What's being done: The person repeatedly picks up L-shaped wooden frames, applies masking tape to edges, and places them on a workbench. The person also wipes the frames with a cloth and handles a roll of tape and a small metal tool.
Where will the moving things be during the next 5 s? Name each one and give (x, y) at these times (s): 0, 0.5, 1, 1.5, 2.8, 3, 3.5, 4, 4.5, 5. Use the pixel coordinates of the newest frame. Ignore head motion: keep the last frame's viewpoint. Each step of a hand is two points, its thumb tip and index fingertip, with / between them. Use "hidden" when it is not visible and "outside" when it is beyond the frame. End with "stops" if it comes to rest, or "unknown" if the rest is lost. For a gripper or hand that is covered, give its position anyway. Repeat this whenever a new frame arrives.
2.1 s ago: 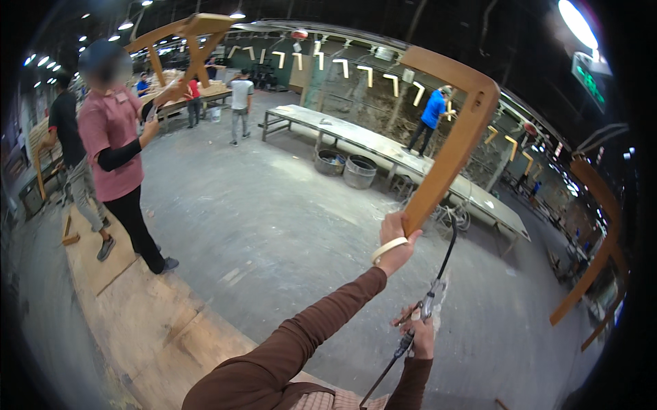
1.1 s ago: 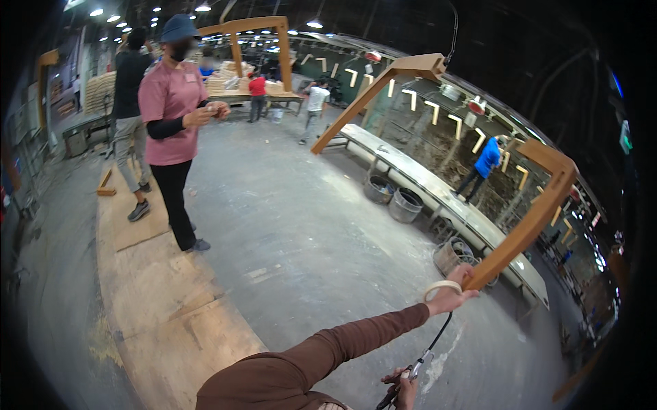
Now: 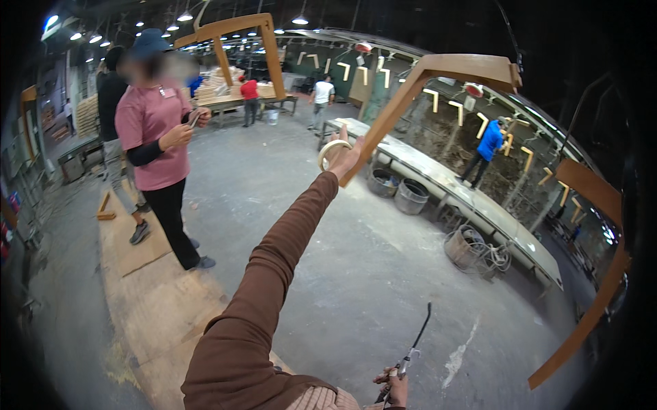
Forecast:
L-shaped wooden frame: (396, 107) (420, 112) (365, 94) (368, 99) (397, 122) (400, 127) (411, 126) (420, 129) (437, 132) (442, 146)
air blow gun with hose: (402, 366) (386, 377) (422, 283) (457, 220) (227, 291) (227, 278) (238, 287) (236, 271) (233, 279) (247, 272)
roll of masking tape: (335, 156) (384, 192) (337, 178) (338, 184) (368, 234) (368, 229) (378, 235) (376, 237) (363, 244) (362, 240)
gray sandpaper piece: hidden hidden hidden hidden (373, 281) (349, 266) (368, 274) (388, 282) (420, 262) (416, 272)
left hand: (364, 139)/(346, 128) (414, 179)/(408, 174) (365, 161)/(352, 152) (368, 166)/(354, 158) (386, 216)/(380, 177) (386, 212)/(380, 174) (395, 209)/(390, 175) (398, 220)/(395, 180) (403, 240)/(406, 204) (406, 240)/(407, 239)
right hand: (392, 368)/(386, 369) (375, 377)/(373, 375) (411, 283)/(407, 286) (442, 219)/(439, 230) (370, 247)/(372, 239) (354, 241)/(358, 232) (366, 246)/(371, 245) (387, 249)/(397, 239) (424, 240)/(437, 238) (422, 248)/(431, 250)

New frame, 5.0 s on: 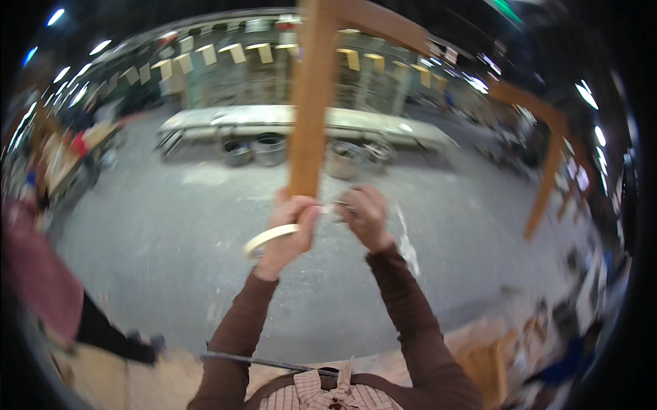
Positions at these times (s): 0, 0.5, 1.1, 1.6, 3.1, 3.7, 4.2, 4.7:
L-shaped wooden frame: (312, 97) (320, 98) (339, 100) (340, 100) (370, 107) (396, 107) (463, 50) hidden
air blow gun with hose: (206, 355) hidden hidden (208, 362) (237, 355) hidden hidden hidden
roll of masking tape: (271, 239) (271, 238) (294, 238) (282, 255) (297, 219) (323, 218) hidden hidden
gray sandpaper piece: (344, 231) (346, 240) (378, 251) (372, 264) (509, 127) (529, 123) (521, 84) (512, 55)
left hand: (313, 210)/(312, 207) (312, 206)/(307, 208) (339, 214)/(332, 213) (334, 230)/(327, 227) (344, 214)/(345, 188) (348, 238)/(356, 206) (354, 251)/(367, 216) (301, 248)/(295, 200)
right hand: (333, 205)/(344, 203) (336, 207)/(345, 206) (361, 215)/(356, 206) (339, 230)/(343, 219) (529, 99)/(527, 102) (534, 87)/(525, 87) (497, 68)/(495, 64) (515, 54)/(518, 52)

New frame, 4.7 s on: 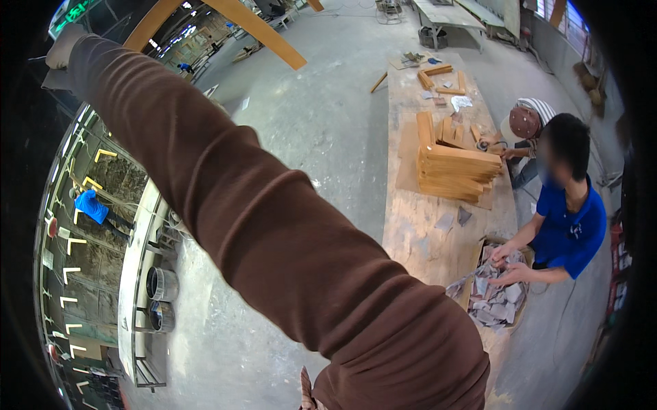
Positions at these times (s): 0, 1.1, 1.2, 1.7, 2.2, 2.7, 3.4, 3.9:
L-shaped wooden frame: hidden (352, 304) (359, 304) (420, 303) (422, 251) (444, 180) (447, 110) (462, 131)
roll of masking tape: hidden (321, 347) (325, 346) (371, 298) (346, 295) (359, 222) (375, 175) (388, 191)
left hand: outside (332, 364)/(329, 353) (337, 364)/(335, 353) (382, 316)/(395, 302) (382, 311)/(382, 283) (387, 235)/(393, 206) (404, 180)/(400, 164) (410, 192)/(401, 191)
right hand: (54, 75)/(57, 65) (315, 403)/(321, 396) (321, 401)/(326, 388) (431, 313)/(435, 305) (448, 283)/(447, 287) (427, 183)/(423, 191) (448, 127)/(450, 125) (476, 144)/(476, 140)

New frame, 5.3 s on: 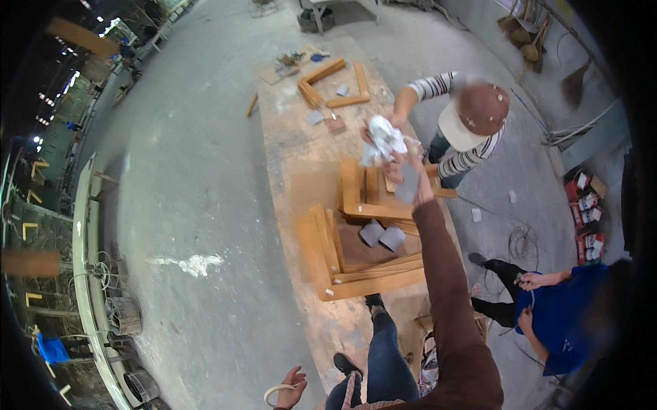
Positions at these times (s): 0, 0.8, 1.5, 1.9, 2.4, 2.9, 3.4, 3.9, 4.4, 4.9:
roll of masking tape: (280, 395) outside outside hidden hidden hidden hidden hidden hidden hidden
white cloth: (383, 139) (256, 342) (256, 388) (223, 349) (216, 312) hidden hidden outside outside outside
gray sandpaper piece: (408, 182) hidden hidden hidden hidden hidden hidden hidden outside outside
left hand: (306, 383)/(300, 368) outside/(255, 407) outside unknown
right hand: (409, 147)/(392, 144) (245, 395)/(251, 393) outside outside outside unknown

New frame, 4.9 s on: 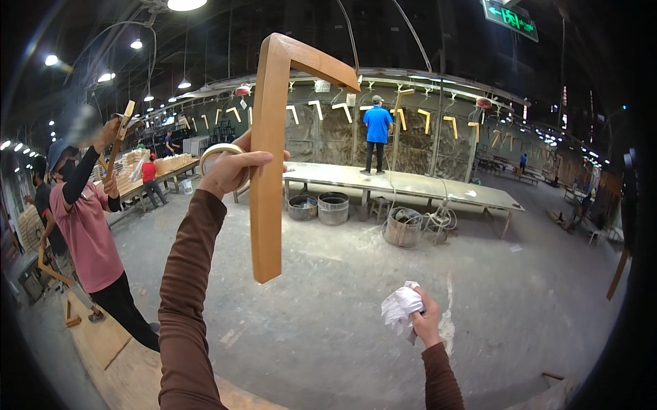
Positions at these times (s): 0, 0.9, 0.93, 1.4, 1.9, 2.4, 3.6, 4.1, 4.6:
L-shaped wooden frame: (268, 128) (316, 125) (320, 127) (343, 171) (404, 162) (378, 159) (493, 176) stops
roll of masking tape: (224, 167) (272, 178) (276, 180) (299, 242) (303, 217) (304, 239) (222, 347) (180, 330) (145, 269)
white cloth: (402, 305) (434, 349) (434, 348) (430, 347) (418, 356) (402, 388) outside outside (279, 397)
gray sandpaper piece: (413, 336) (434, 374) (434, 374) (430, 374) (413, 385) hidden hidden hidden hidden
left hand: (265, 151)/(274, 131) (311, 175)/(312, 158) (315, 177)/(316, 161) (341, 237)/(337, 217) (348, 211)/(346, 186) (339, 237)/(337, 221) (262, 350)/(271, 340) (205, 318)/(211, 309) (166, 254)/(168, 240)
right hand: (412, 308)/(413, 288) (444, 347)/(448, 335) (444, 347)/(448, 335) (440, 349)/(445, 335) (422, 363)/(430, 344) (404, 390)/(418, 378) outside outside (283, 398)/(291, 388)

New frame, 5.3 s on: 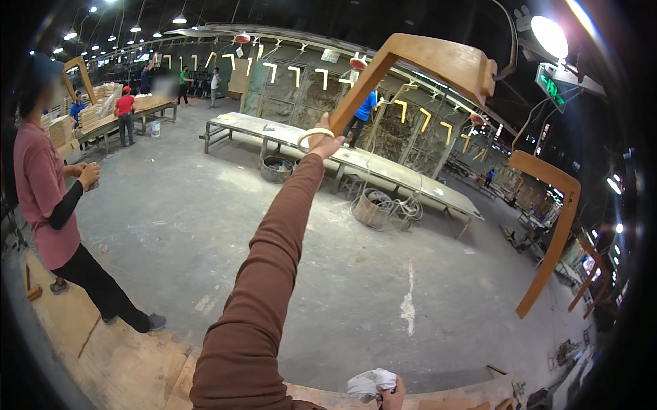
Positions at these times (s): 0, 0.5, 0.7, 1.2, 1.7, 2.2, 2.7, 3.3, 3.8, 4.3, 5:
L-shaped wooden frame: (365, 84) (365, 103) (365, 111) (388, 113) (368, 105) (382, 135) stops
roll of masking tape: (317, 140) (305, 190) (313, 200) (315, 211) (271, 209) (317, 290) (337, 303) (356, 320) (356, 314) (380, 311) (424, 317)
white cloth: (371, 384) (338, 313) (214, 294) (232, 305) (223, 327) (225, 355) (237, 363) (242, 370) (241, 367) (291, 367) (353, 365)
gray sandpaper piece: hidden hidden hidden hidden (355, 380) (339, 356) (354, 353) (369, 350) (373, 356) hidden hidden
left hand: (343, 139)/(326, 113) (319, 179)/(309, 144) (326, 190)/(312, 146) (344, 199)/(329, 159) (315, 183)/(306, 155) (316, 237)/(363, 248) (333, 252)/(371, 264) (384, 318)/(385, 315) (373, 330)/(381, 315) (373, 332)/(380, 327) (419, 331)/(417, 331)
right hand: (381, 383)/(385, 375) (358, 312)/(354, 295) (241, 310)/(226, 267) (256, 317)/(248, 308) (330, 360)/(326, 351) (336, 321)/(341, 309) (351, 330)/(352, 322) (383, 322)/(389, 315) (387, 325)/(392, 319) (367, 336)/(374, 325) (411, 333)/(421, 326)

